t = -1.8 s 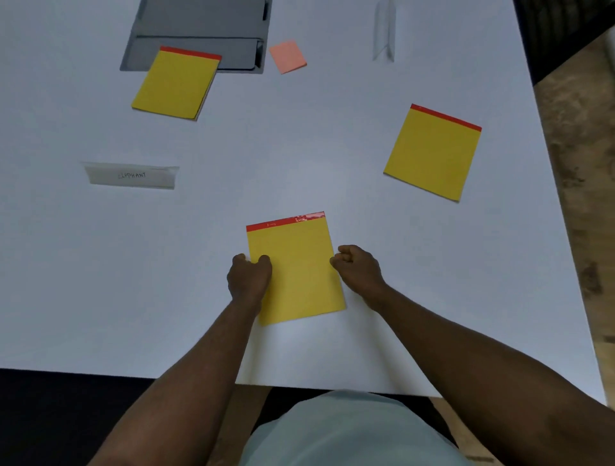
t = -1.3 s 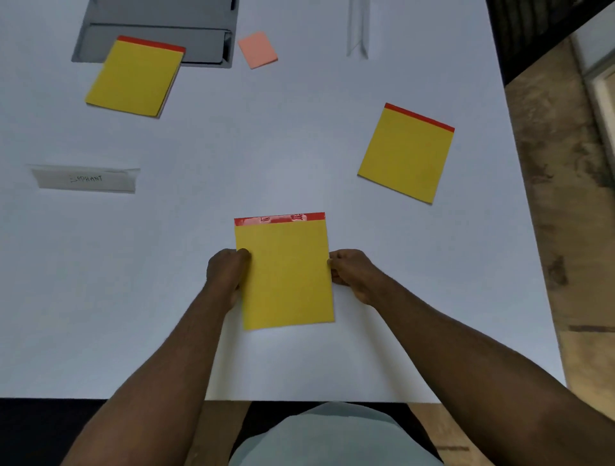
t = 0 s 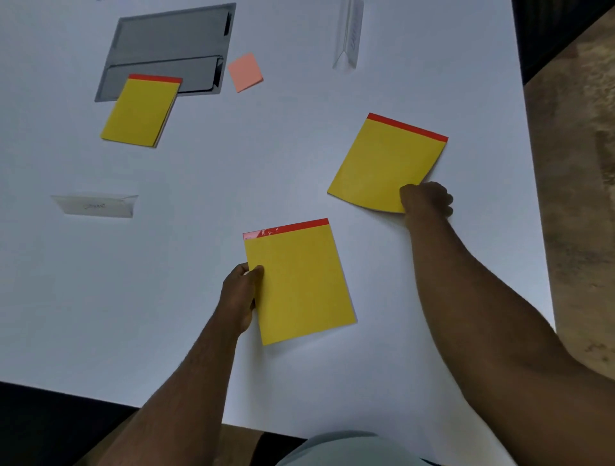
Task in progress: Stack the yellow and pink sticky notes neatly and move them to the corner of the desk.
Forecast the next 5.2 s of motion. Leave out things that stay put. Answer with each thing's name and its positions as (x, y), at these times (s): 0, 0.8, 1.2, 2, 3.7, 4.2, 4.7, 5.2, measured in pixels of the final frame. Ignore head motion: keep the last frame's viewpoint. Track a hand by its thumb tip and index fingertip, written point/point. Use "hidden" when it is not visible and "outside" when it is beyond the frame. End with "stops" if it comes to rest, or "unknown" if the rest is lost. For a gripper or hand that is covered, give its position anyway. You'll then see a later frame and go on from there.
yellow notepad with red binding: (299, 280) (299, 285) (293, 292) (252, 251) (250, 167) hidden hidden hidden
yellow notepad with red binding: (389, 163) (345, 181) (301, 277) (260, 243) (259, 163) (274, 191) hidden hidden
yellow notepad with red binding: (142, 110) (142, 110) (142, 110) (142, 110) (158, 112) (246, 187) (261, 212) (234, 187)
left hand: (259, 268)/(261, 264) (255, 274)/(259, 263) (243, 279)/(251, 268) (205, 238)/(215, 229) (138, 131)/(135, 116) (209, 207)/(208, 189) (223, 210)/(218, 200) (190, 195)/(175, 169)
right hand: (412, 194)/(417, 194) (383, 215)/(386, 191) (344, 287)/(337, 267) (283, 244)/(284, 234) (280, 160)/(287, 159) (292, 189)/(294, 180) (272, 209)/(280, 195) (266, 193)/(250, 162)

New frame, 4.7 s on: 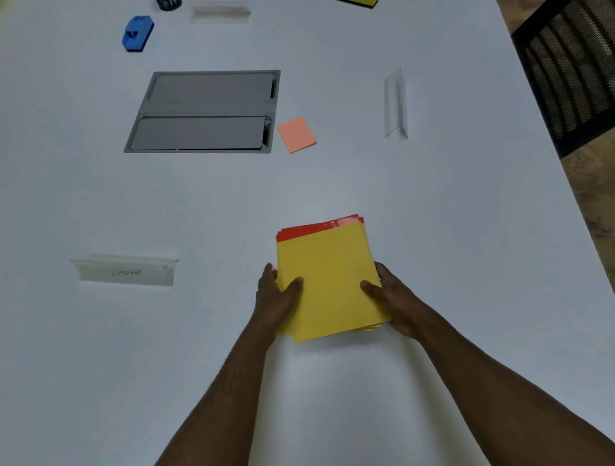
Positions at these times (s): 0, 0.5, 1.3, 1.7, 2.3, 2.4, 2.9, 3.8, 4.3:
yellow notepad with red binding: (329, 280) (316, 258) (271, 268) (270, 261) (270, 264) (271, 263) (276, 306) hidden hidden
pink sticky note pad: (297, 135) (297, 135) (297, 135) (296, 134) (300, 142) (310, 161) (378, 302) outside hidden
left hand: (296, 280)/(281, 267) (278, 270)/(267, 242) (245, 275)/(241, 268) (244, 270)/(241, 264) (245, 274)/(240, 267) (245, 273)/(240, 267) (251, 320)/(244, 309) unknown
right hand: (358, 282)/(358, 265) (357, 265)/(353, 236) (330, 209)/(327, 205) (296, 143)/(316, 139) (307, 158)/(309, 159) (317, 179)/(321, 180) (392, 312)/(404, 288) unknown

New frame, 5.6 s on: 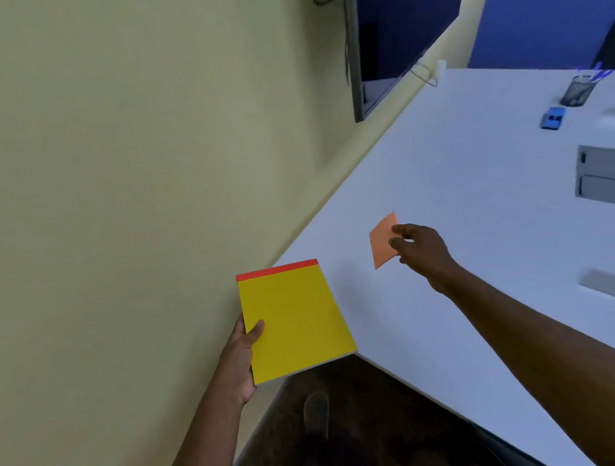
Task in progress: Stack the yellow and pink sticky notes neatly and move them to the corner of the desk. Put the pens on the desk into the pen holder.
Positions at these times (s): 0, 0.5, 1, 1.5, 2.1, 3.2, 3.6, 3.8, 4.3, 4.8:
yellow notepad with red binding: (293, 318) (318, 244) (326, 238) stops
pink sticky note pad: (385, 240) (381, 229) (385, 232) (380, 210) (351, 198) (349, 238) stops
left hand: (268, 313)/(264, 298) (306, 248)/(309, 241) (311, 242)/(312, 244) (341, 248)/(320, 229) (335, 254)/(316, 235) (334, 256)/(316, 235) (334, 253)/(317, 233) (339, 247)/(328, 228) (430, 242)/(430, 217) outside
right hand: (395, 237)/(397, 224) (394, 239)/(395, 227) (393, 249)/(403, 234) (381, 227)/(386, 217) (354, 211)/(357, 203) (351, 247)/(367, 241) (347, 244)/(370, 237) (355, 243)/(377, 233) (459, 243)/(505, 233) outside

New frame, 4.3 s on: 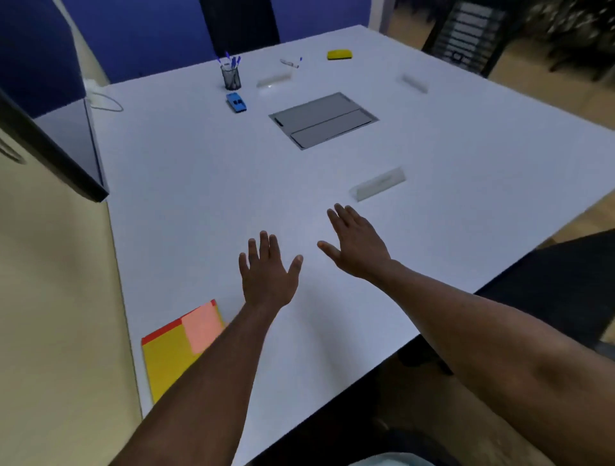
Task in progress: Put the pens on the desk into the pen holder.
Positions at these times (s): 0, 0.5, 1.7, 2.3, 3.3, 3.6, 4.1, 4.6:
left hand: (296, 258)/(268, 239) (528, 198)/(488, 161) outside outside outside outside (564, 11)/(544, 13) outside/(482, 0)
right hand: (320, 241)/(333, 208) (545, 193)/(567, 157) outside outside outside outside (575, 11)/(565, 7) outside

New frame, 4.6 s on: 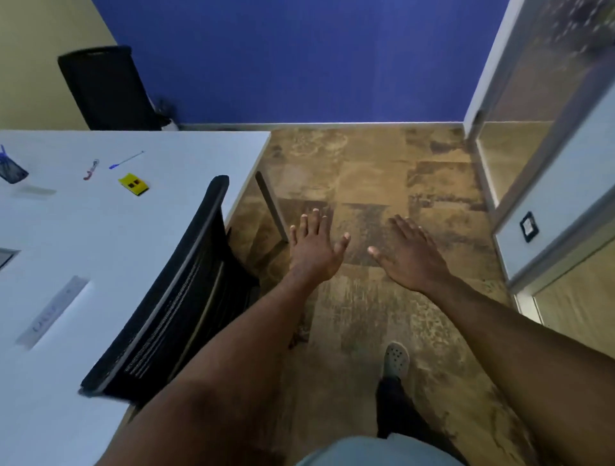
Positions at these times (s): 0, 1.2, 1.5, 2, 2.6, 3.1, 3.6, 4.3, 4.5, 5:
red-capped marker: (91, 170) (91, 170) (91, 170) (91, 170) (91, 170) (91, 170) (91, 171) (89, 179) (53, 164) outside
blue-capped pen: (127, 160) (127, 160) (127, 160) (127, 160) (127, 160) (127, 160) (127, 160) (113, 163) (95, 162) (93, 169)
left hand: (347, 232)/(323, 214) (289, 79)/(273, 84) (262, 83)/(245, 86) (212, 86)/(198, 97) (174, 120)/(163, 131) (154, 148)/(143, 159) (126, 151)/(128, 159) (107, 160)/(111, 160) (92, 160)/(94, 157) (88, 165)/(90, 162)
right hand: (372, 247)/(393, 215) (306, 75)/(306, 67) (275, 69)/(270, 65) (223, 80)/(210, 81) (173, 107)/(160, 112) (146, 140)/(137, 149) (98, 156)/(93, 159) (84, 166)/(82, 169) (52, 154)/(50, 155) outside

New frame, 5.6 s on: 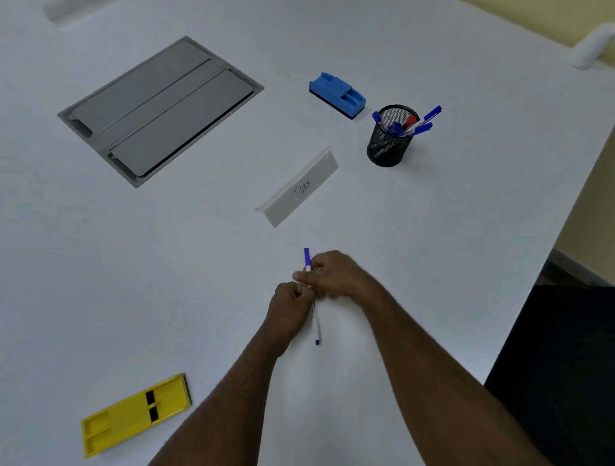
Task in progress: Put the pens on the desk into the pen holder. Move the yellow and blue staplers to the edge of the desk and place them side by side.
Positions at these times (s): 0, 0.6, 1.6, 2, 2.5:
blue-capped pen: (312, 296) (447, 82) (420, 125) stops
yellow stapler-like board eraser: (135, 415) (135, 415) (135, 415) (136, 412) (296, 382)
left hand: (309, 290)/(304, 306) (337, 356)/(305, 282) (272, 430)/(262, 384) outside outside/(210, 460)
right hand: (295, 272)/(315, 281) (456, 74)/(469, 58) (210, 333)/(214, 307) (173, 420)/(155, 378) (319, 412)/(335, 378)

